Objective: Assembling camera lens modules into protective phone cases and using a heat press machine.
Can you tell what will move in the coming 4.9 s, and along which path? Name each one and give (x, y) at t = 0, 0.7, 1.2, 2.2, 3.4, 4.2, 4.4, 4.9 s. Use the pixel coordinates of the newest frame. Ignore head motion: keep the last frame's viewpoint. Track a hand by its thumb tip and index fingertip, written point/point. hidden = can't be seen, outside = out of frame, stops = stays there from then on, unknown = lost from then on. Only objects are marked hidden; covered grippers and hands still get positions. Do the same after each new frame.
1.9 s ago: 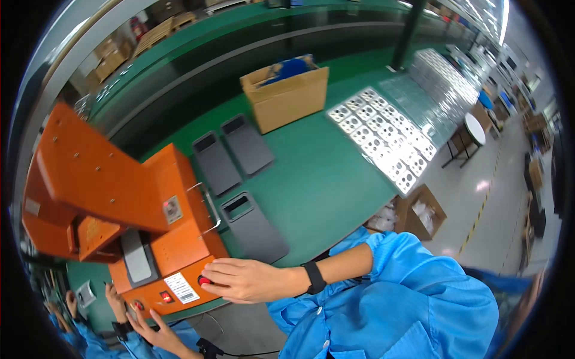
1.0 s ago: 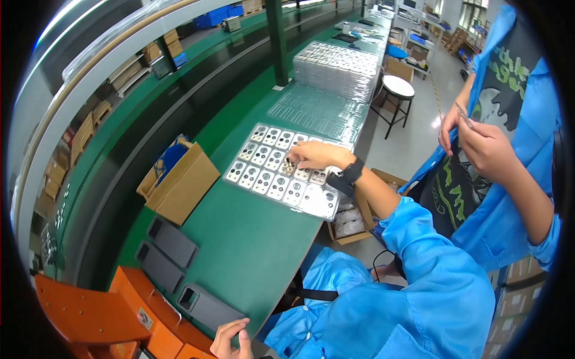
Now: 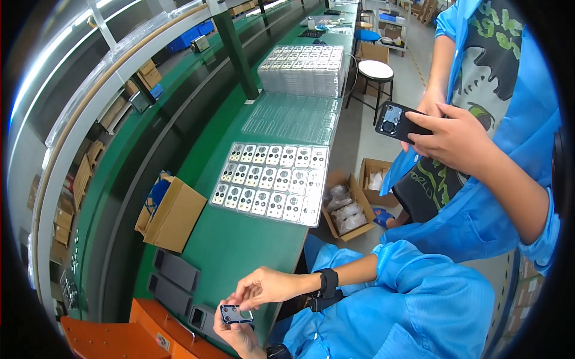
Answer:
silver camera lens module: (236, 314) (235, 303) (242, 307) (251, 305) (233, 338) (249, 322) (231, 319) (189, 289)
left hand: (237, 324)/(225, 301) (243, 307)/(226, 298) (250, 311)/(234, 301) (265, 314)/(246, 296) (235, 346)/(218, 330) (255, 327)/(230, 316) (236, 325)/(208, 314) (188, 305)/(182, 296)
right hand: (242, 308)/(239, 304) (247, 304)/(248, 301) (254, 308)/(257, 305) (258, 306)/(263, 300) (166, 187)/(161, 179) (156, 197)/(163, 187) (158, 208)/(156, 200) (206, 300)/(191, 289)

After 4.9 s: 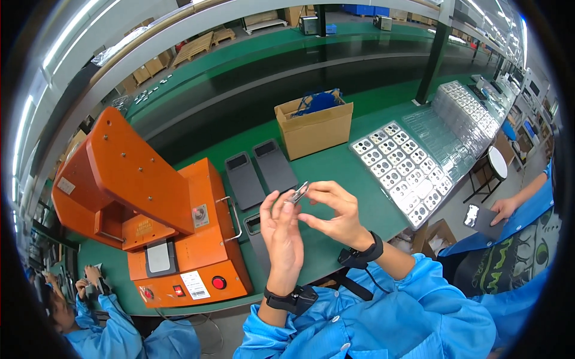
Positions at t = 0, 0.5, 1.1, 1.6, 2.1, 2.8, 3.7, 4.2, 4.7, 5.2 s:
phone case with silver back and dark lining: (258, 239) (258, 239) (258, 239) (321, 237) (324, 236) (323, 240) (321, 240) (310, 242) (315, 263) (306, 261)
silver camera lens module: (298, 193) (320, 225) (324, 232) (333, 210) (327, 215) (324, 219) (323, 220) (311, 222) (306, 246) (307, 234)
left hand: (282, 205)/(276, 193) (303, 242)/(286, 234) (291, 251)/(270, 234) (330, 265)/(330, 233) (332, 265)/(335, 233) (333, 268)/(335, 237) (334, 267)/(334, 236) (321, 266)/(322, 236) (291, 241)/(292, 239) (302, 273)/(295, 255)
right hand: (304, 213)/(306, 194) (322, 243)/(321, 219) (324, 247)/(325, 226) (350, 220)/(325, 206) (350, 221)/(314, 210) (342, 224)/(312, 214) (343, 218)/(315, 216) (324, 230)/(317, 225) (318, 243)/(312, 235) (316, 223)/(311, 226)

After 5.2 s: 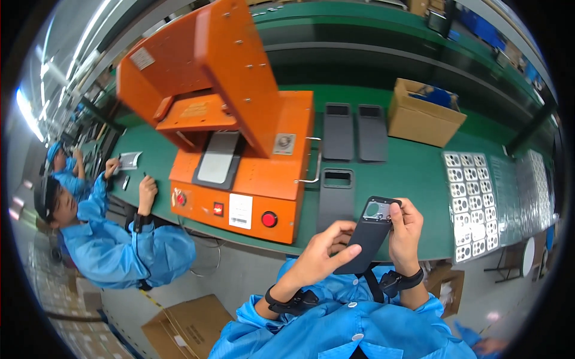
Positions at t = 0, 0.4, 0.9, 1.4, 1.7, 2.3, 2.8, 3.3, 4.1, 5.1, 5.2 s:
phone case with silver back and dark lining: (217, 159) (218, 154) (179, 176) (170, 188) (165, 194) stops
phone case with silver back and dark lining: (367, 236) (355, 244) (368, 247) (350, 254) (312, 246) (278, 238) (213, 161) (224, 150) (217, 163) stops
silver camera lens module: (380, 211) (365, 216) (378, 219) (356, 227) (317, 219) (282, 208) (218, 138) hidden hidden hidden hidden
left hand: (357, 246)/(357, 225) (227, 159)/(208, 153) (188, 198)/(168, 191) (175, 201)/(164, 197) (196, 219)/(197, 214) (251, 236)/(298, 235) (223, 176)/(203, 164) (231, 161)/(215, 155) (196, 210)/(176, 196) (360, 254)/(364, 249) (360, 255)/(364, 249)
right hand: (393, 206)/(385, 205) (378, 209)/(372, 211) (386, 210)/(382, 214) (365, 218)/(365, 216) (330, 211)/(331, 211) (330, 204)/(316, 209) (382, 223)/(376, 227) (376, 229)/(375, 230) (282, 240)/(266, 219) (484, 247)/(489, 244) (483, 248)/(488, 247)

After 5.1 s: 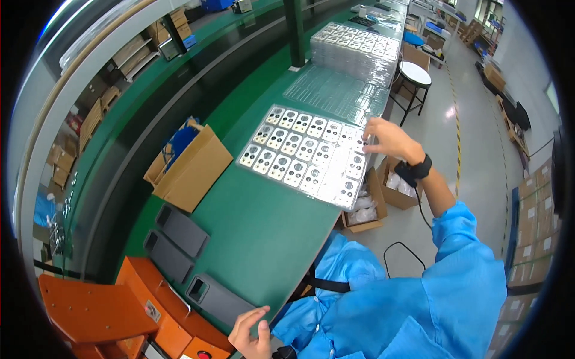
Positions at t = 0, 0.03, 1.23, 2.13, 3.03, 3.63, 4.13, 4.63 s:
silver camera lens module: (361, 142) (362, 144) (259, 307) (259, 290) (233, 323) (251, 323) (240, 288) (264, 278)
left hand: (265, 319)/(264, 312) (266, 319)/(265, 312) (253, 311)/(252, 296) (264, 298)/(249, 291) (229, 334)/(212, 320) (252, 331)/(232, 320) (245, 304)/(218, 293) (266, 293)/(248, 289)
right hand: (365, 150)/(368, 140) (366, 152)/(369, 143) (262, 300)/(251, 295) (271, 288)/(270, 286) (204, 150)/(205, 147) (197, 113)/(197, 111) (262, 290)/(250, 285) (276, 291)/(253, 276)

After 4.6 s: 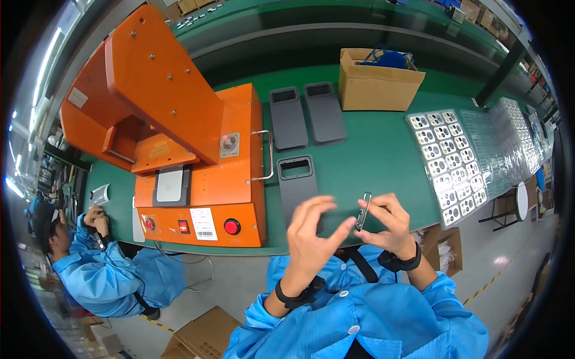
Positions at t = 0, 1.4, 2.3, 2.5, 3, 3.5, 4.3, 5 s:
phone case with silver back and dark lining: (297, 187) (363, 215) (362, 215) (362, 215) (361, 218) (359, 218) (357, 221) (350, 219)
silver camera lens module: (363, 212) (370, 195) (370, 198) (369, 197) (369, 200) (367, 200) (366, 202) (354, 196)
left hand: (352, 226)/(341, 209) (356, 247)/(369, 215) (359, 247)/(369, 218) (359, 247)/(368, 218) (357, 249)/(368, 220) (354, 249)/(367, 219) (355, 250)/(367, 220) (344, 237)/(339, 204)
right hand: (354, 231)/(361, 202) (392, 211)/(358, 182) (386, 213)/(356, 193) (386, 214)/(356, 194) (392, 215)/(355, 189) (384, 211)/(356, 197) (385, 213)/(355, 196) (366, 198)/(361, 192)

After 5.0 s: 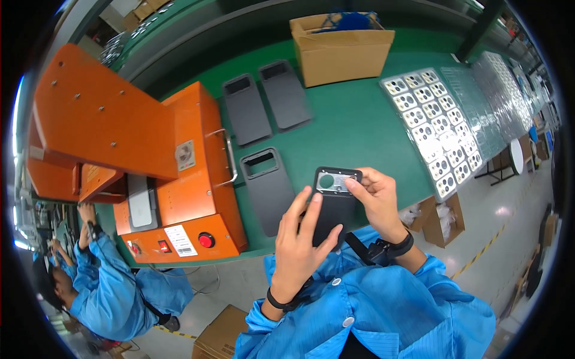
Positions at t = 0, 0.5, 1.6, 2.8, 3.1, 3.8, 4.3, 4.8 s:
phone case with silver back and dark lining: (139, 201) (139, 195) (132, 237) (125, 250) stops
phone case with silver back and dark lining: (334, 208) (337, 218) (330, 219) (136, 196) (142, 191) (142, 205) stops
silver camera lens module: hidden hidden (129, 222) (109, 241) (109, 241) (109, 241) hidden hidden
silver camera lens module: hidden hidden hidden hidden hidden hidden (453, 129) (435, 112)
left hand: (331, 228)/(318, 196) (157, 196)/(140, 196) (138, 246)/(127, 245) (154, 196)/(134, 193) (157, 191)/(146, 192) (156, 248)/(131, 246) (138, 251)/(121, 244) (308, 253)/(309, 232)
right hand: (350, 182)/(343, 177) (351, 186)/(349, 182) (344, 185)/(341, 179) (302, 220)/(295, 221) (314, 213)/(308, 213) (245, 251)/(219, 234) (253, 253)/(233, 222) (430, 105)/(429, 96)

